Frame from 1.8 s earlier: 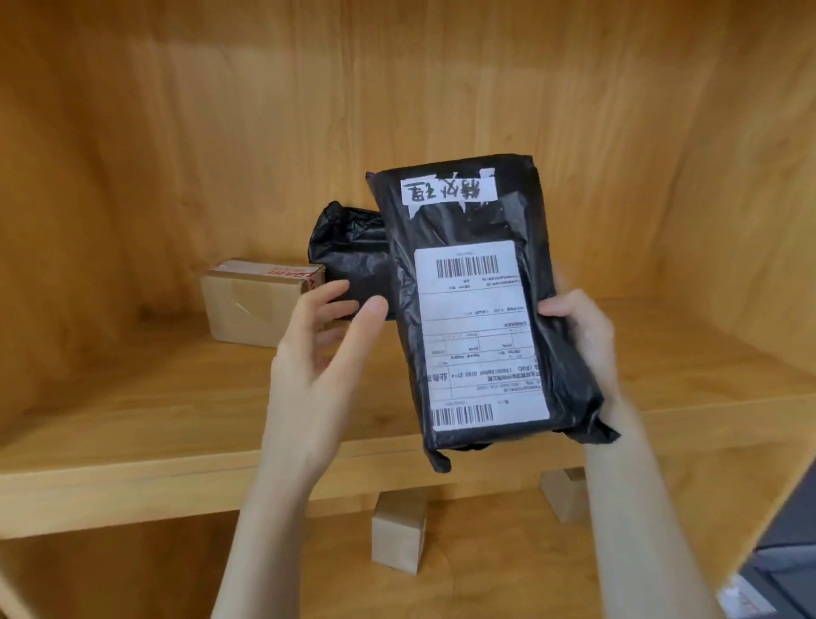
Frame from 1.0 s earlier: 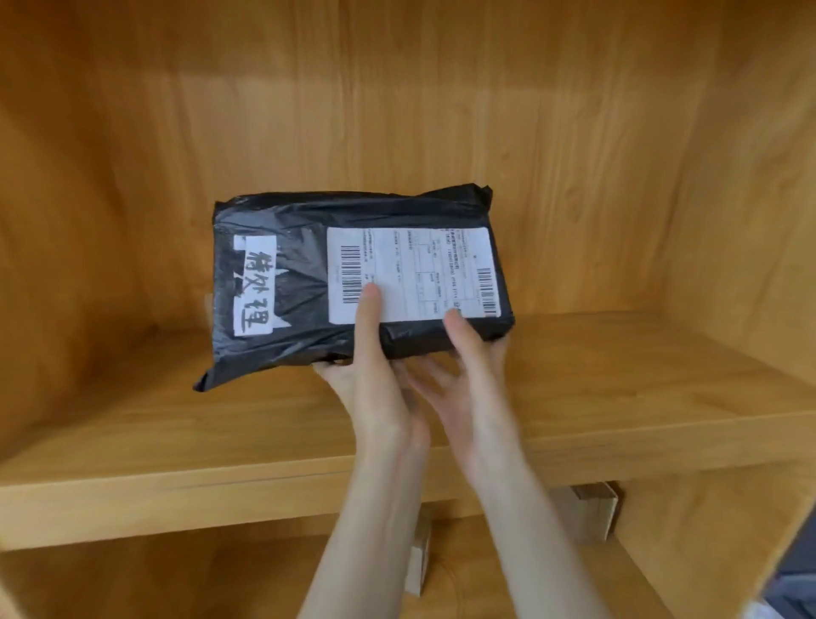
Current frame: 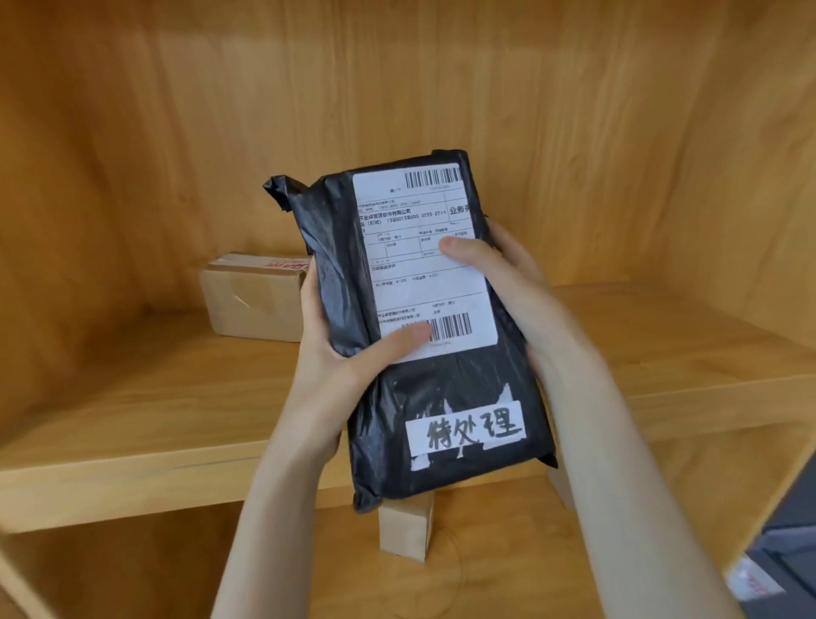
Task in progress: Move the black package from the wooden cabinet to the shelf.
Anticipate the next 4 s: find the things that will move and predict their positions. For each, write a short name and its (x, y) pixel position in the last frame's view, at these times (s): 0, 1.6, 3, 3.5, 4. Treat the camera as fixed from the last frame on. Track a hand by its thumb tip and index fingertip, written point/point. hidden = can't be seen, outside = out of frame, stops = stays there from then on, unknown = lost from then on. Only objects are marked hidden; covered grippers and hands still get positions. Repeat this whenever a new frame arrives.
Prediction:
black package with white handwritten tag: (421, 325) outside hidden hidden outside
left hand: (439, 340)/(359, 251) outside unknown
right hand: (438, 246)/(440, 218) outside outside outside outside

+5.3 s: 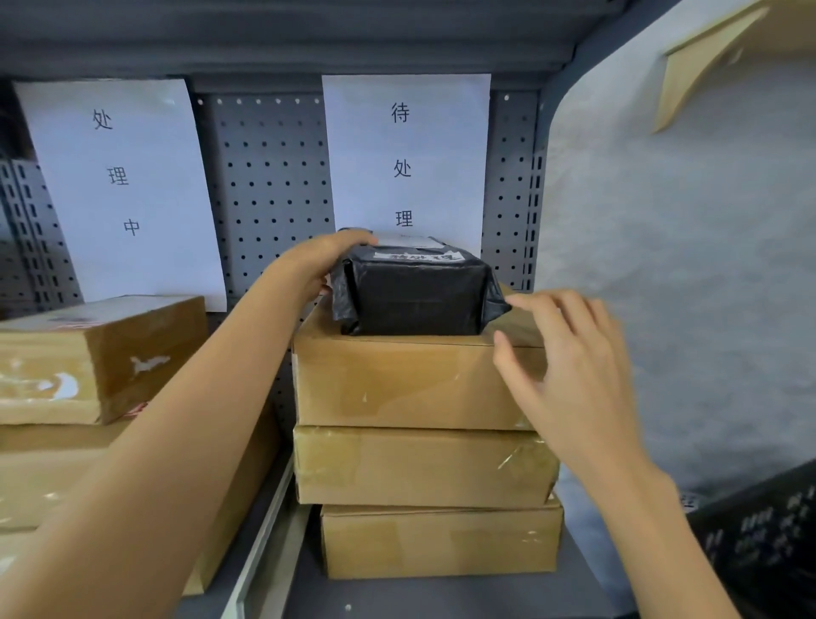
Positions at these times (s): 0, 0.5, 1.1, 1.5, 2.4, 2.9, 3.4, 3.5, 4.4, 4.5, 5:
left hand: (386, 234)/(384, 249) (293, 287)/(285, 264) outside unknown
right hand: (507, 331)/(512, 301) (446, 385)/(449, 349) outside/(32, 570) unknown

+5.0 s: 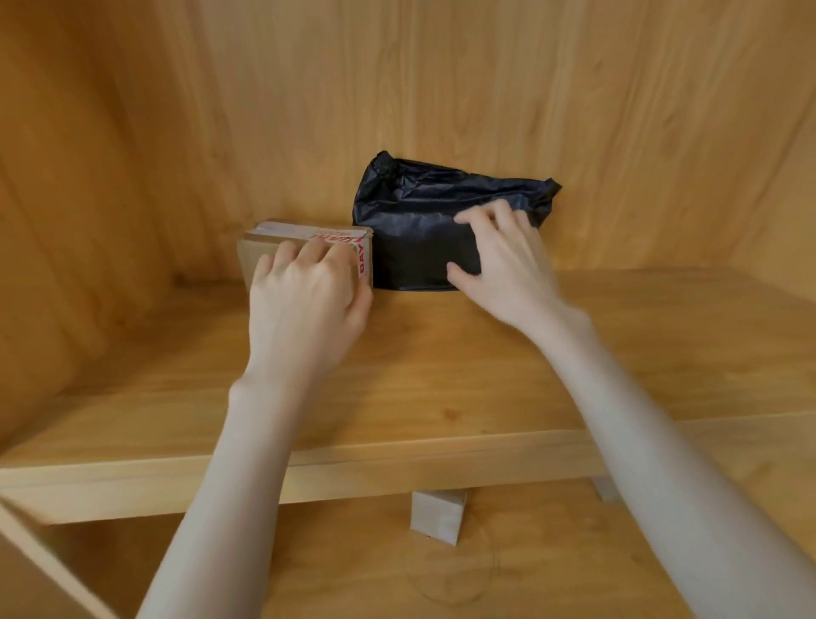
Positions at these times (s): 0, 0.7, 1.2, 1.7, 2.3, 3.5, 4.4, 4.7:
black package with red-bordered sticker: (444, 223) (445, 234) (528, 210) (568, 269) (692, 294) (675, 286) outside outside
left hand: (352, 276)/(337, 278) (361, 259)/(346, 258) (399, 299)/(379, 297) (383, 334)/(370, 330) outside/(705, 306) (772, 354)/(633, 240) outside unknown
right hand: (447, 261)/(460, 214) (438, 258)/(462, 225) (568, 240)/(540, 204) (605, 274)/(616, 256) (743, 293)/(691, 273) (719, 400)/(714, 304) outside unknown

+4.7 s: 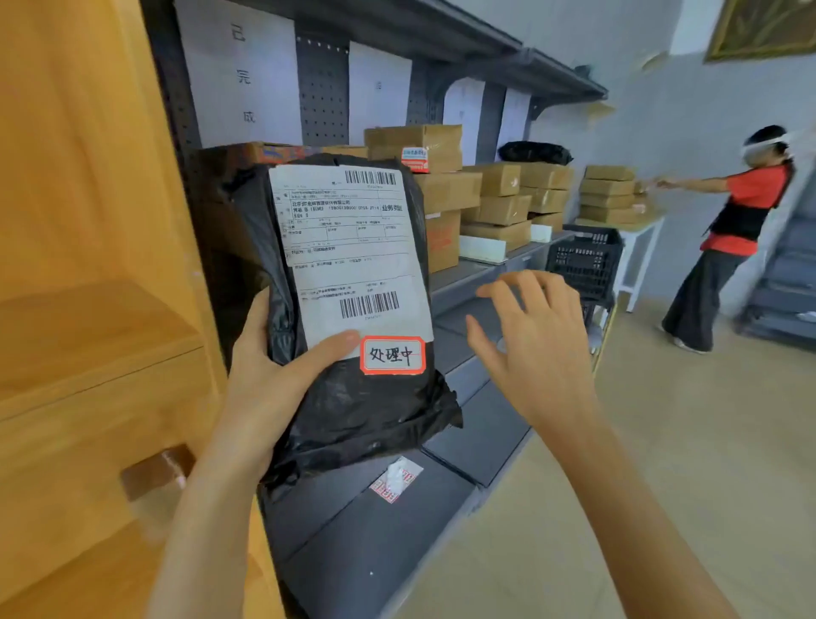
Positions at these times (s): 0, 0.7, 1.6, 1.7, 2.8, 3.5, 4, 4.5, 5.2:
black package with red-bordered sticker: (349, 313) (547, 236) (567, 211) (563, 209) (508, 160) (495, 161) (496, 161) (525, 158) (525, 158)
left hand: (358, 338)/(308, 267) (572, 234)/(544, 205) (597, 204)/(574, 192) (595, 200)/(562, 191) (516, 149)/(513, 154) (506, 151)/(494, 158) (503, 143)/(494, 150) (541, 161)/(531, 154) (586, 225)/(579, 229)
right hand: (479, 311)/(492, 297) (628, 253)/(637, 243) (623, 211)/(629, 206) (613, 209)/(618, 203) (537, 166)/(535, 162) (537, 167)/(534, 163) (540, 165)/(537, 161) (550, 177)/(549, 172) (588, 222)/(586, 217)

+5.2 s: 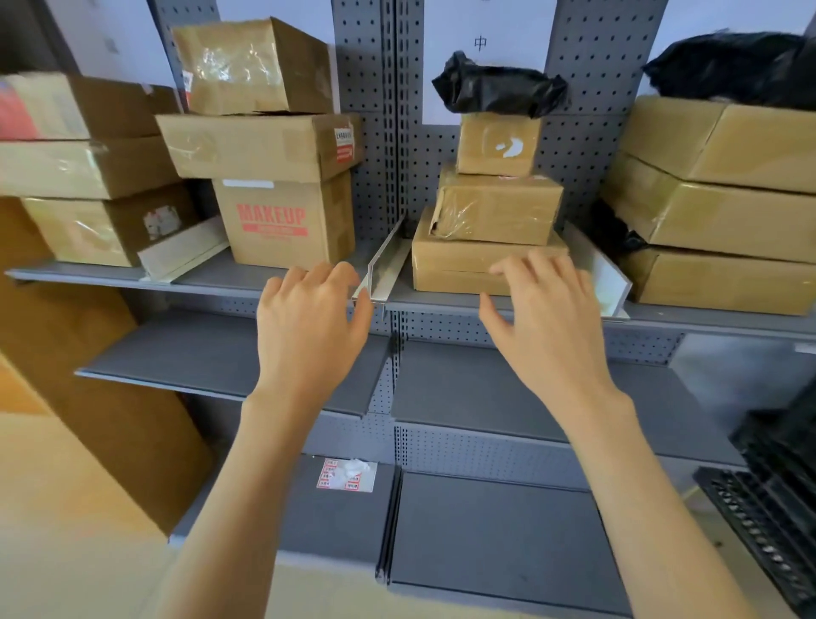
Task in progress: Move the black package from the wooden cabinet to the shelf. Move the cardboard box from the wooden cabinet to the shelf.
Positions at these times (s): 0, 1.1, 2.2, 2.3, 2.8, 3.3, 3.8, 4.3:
left hand: (356, 289)/(347, 292) outside outside outside outside outside outside outside
right hand: (489, 293)/(502, 279) outside outside outside outside outside outside outside

